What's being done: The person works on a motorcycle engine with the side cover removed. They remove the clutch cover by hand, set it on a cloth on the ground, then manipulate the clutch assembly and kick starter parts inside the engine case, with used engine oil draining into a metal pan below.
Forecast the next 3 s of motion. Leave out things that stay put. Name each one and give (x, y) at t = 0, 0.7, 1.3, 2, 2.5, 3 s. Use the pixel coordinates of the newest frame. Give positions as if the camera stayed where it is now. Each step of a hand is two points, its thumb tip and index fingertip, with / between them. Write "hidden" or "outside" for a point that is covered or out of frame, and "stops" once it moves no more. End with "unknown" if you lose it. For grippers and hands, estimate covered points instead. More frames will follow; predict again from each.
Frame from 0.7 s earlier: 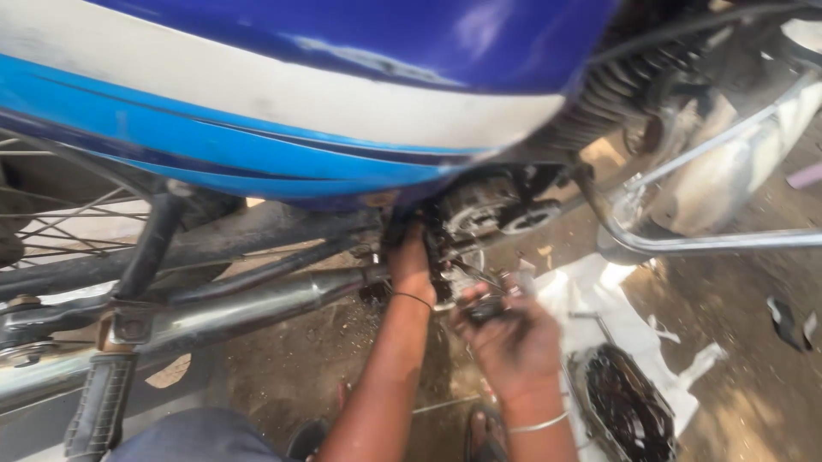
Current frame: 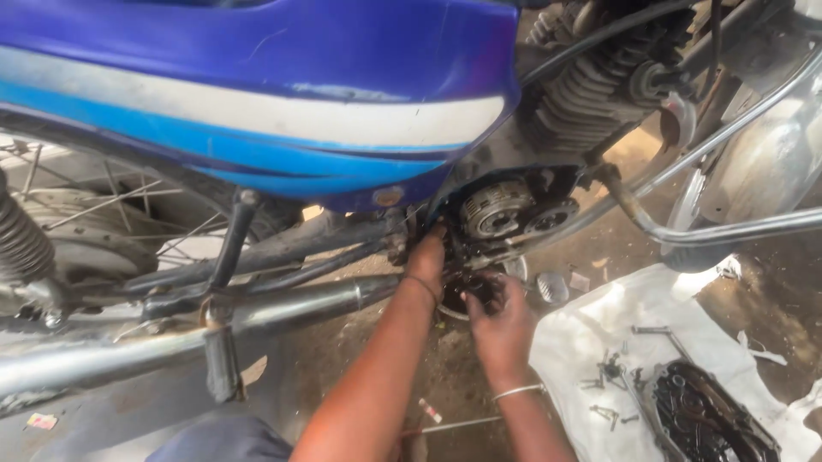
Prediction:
dark metal kick starter lever: (482, 287) (467, 254) (468, 251) (471, 246) (475, 242) (475, 238)
left hand: (441, 221)/(454, 228) (449, 224)/(464, 223) (452, 232)/(451, 219) stops
right hand: (469, 295)/(487, 274) (458, 277)/(483, 265) (462, 260)/(472, 249) (467, 254)/(480, 254) (470, 250)/(481, 248) (472, 248)/(479, 245)

